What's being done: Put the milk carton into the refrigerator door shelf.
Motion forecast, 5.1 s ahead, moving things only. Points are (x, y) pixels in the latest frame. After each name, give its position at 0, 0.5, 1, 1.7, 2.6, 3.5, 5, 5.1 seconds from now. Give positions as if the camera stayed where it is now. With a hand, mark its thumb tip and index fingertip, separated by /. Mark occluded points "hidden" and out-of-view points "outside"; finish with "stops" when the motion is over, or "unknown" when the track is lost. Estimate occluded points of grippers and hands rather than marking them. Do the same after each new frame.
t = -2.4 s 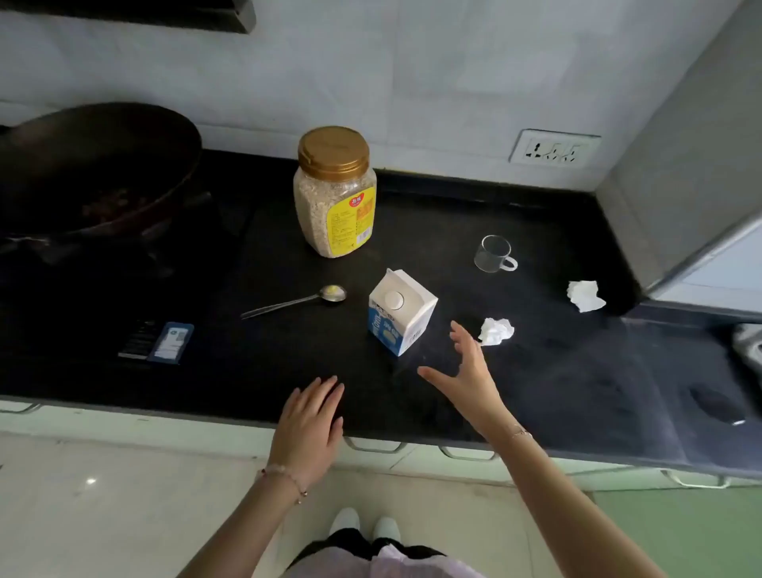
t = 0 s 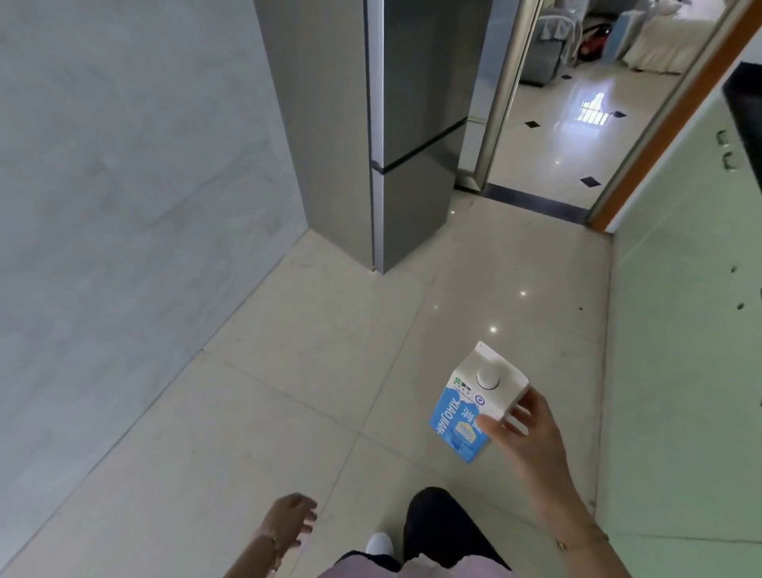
blue and white milk carton: hidden (447, 230) (451, 149) (445, 73) (506, 44) (626, 69) outside outside
grey upper refrigerator door: (429, 69) (429, 69) (429, 69) (430, 29) (454, 11) (545, 1) outside outside

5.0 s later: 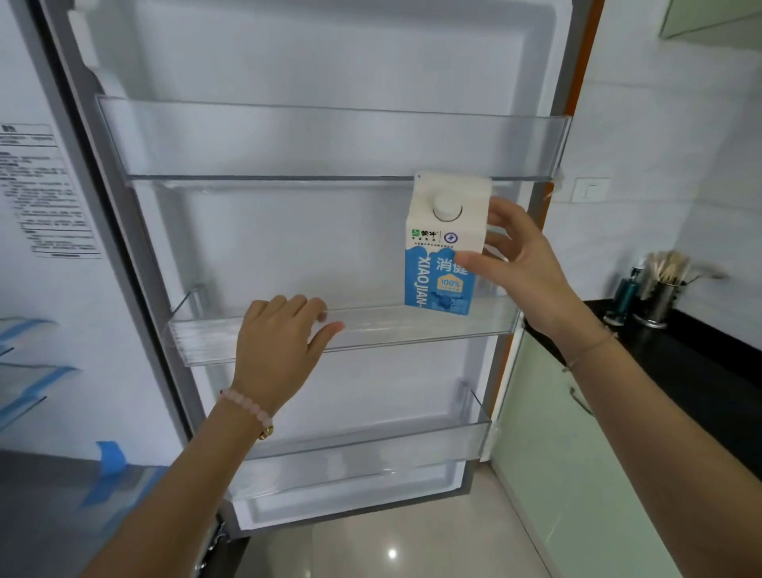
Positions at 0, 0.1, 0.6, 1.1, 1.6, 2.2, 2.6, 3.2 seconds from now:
blue and white milk carton: (444, 244) (436, 238) (413, 275) (417, 275) (417, 275) (417, 275) (417, 275) hidden
grey upper refrigerator door: (333, 244) (335, 246) (338, 248) (334, 249) (350, 253) (385, 300) outside hidden
left hand: (342, 312)/(315, 317) (341, 313)/(315, 319) (340, 313)/(312, 322) (344, 312)/(314, 319) (338, 320)/(303, 328) (280, 410)/(252, 366) unknown
right hand: (453, 255)/(474, 206) (447, 253)/(467, 199) (425, 283)/(428, 247) (462, 261)/(453, 234) (553, 227)/(525, 230) (641, 290)/(582, 287) outside unknown

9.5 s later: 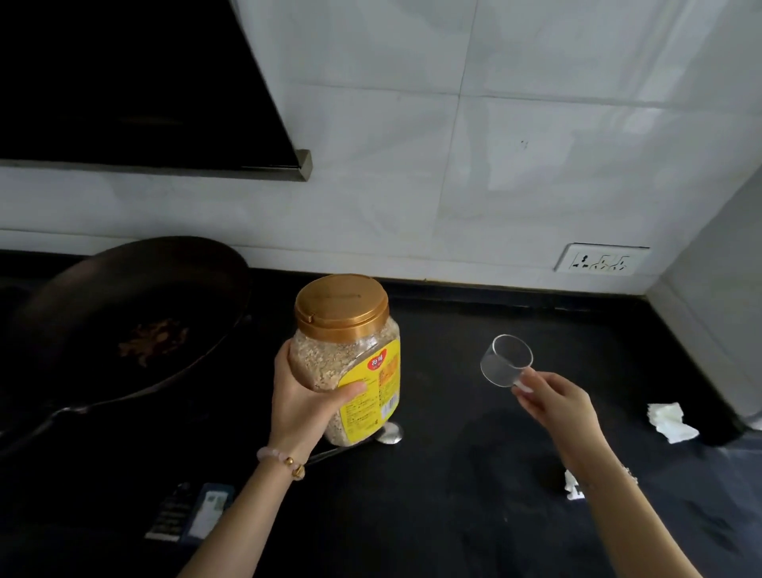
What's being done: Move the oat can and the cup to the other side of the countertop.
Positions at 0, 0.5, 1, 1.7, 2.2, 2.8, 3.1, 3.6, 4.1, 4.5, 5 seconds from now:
oat jar with gold lid and yellow label: (346, 361) (237, 472) outside hidden hidden hidden hidden hidden outside outside outside
small clear glass cup: (506, 361) (434, 444) outside outside outside outside outside outside outside outside outside
left hand: (369, 393)/(307, 331) (246, 520)/(193, 424) outside unknown
right hand: (525, 369)/(514, 376) (458, 456)/(447, 464) outside outside outside outside outside outside outside outside outside

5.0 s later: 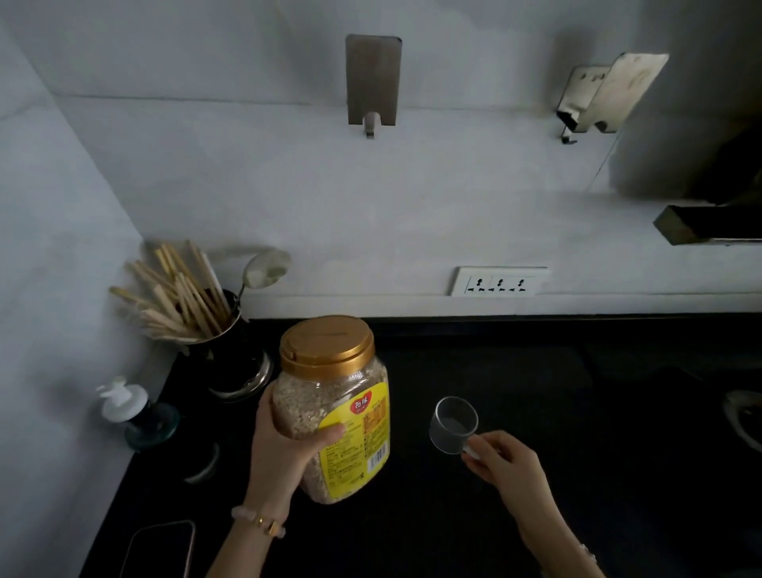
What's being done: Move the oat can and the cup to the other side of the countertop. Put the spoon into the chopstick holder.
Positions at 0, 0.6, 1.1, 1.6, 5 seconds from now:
oat jar with gold lid and yellow label: (333, 410) (333, 340) (335, 328) (333, 325) hidden
small clear glass cup: (454, 425) (431, 378) (423, 367) (428, 352) hidden
left hand: (350, 456)/(298, 368) (341, 386)/(309, 324) (332, 378)/(299, 322) (343, 368)/(299, 321) unknown
right hand: (471, 440)/(465, 444) (446, 392)/(442, 393) (437, 379)/(434, 379) (440, 363)/(441, 363) unknown

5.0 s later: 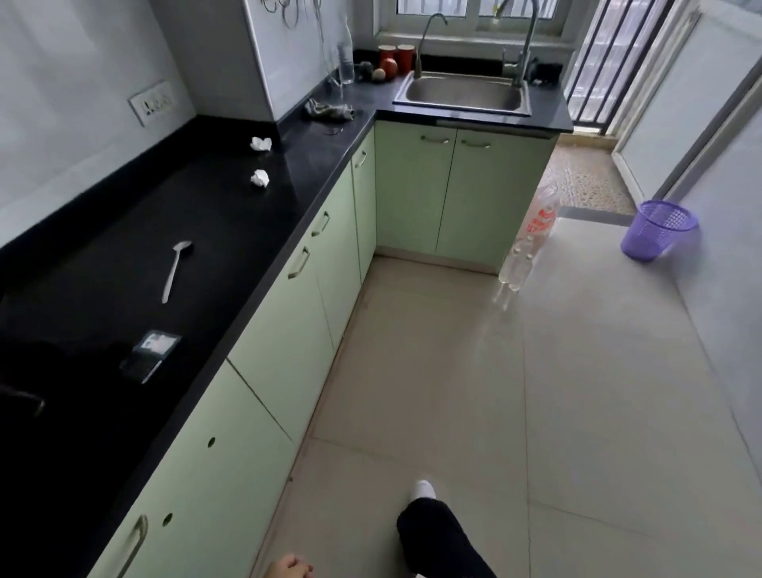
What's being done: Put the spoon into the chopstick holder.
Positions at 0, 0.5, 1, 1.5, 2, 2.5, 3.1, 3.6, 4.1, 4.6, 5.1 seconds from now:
long metal spoon: (174, 269) (174, 269) (174, 269) (174, 269) (174, 268) (184, 263) (259, 252) (424, 366) (514, 525) outside hidden

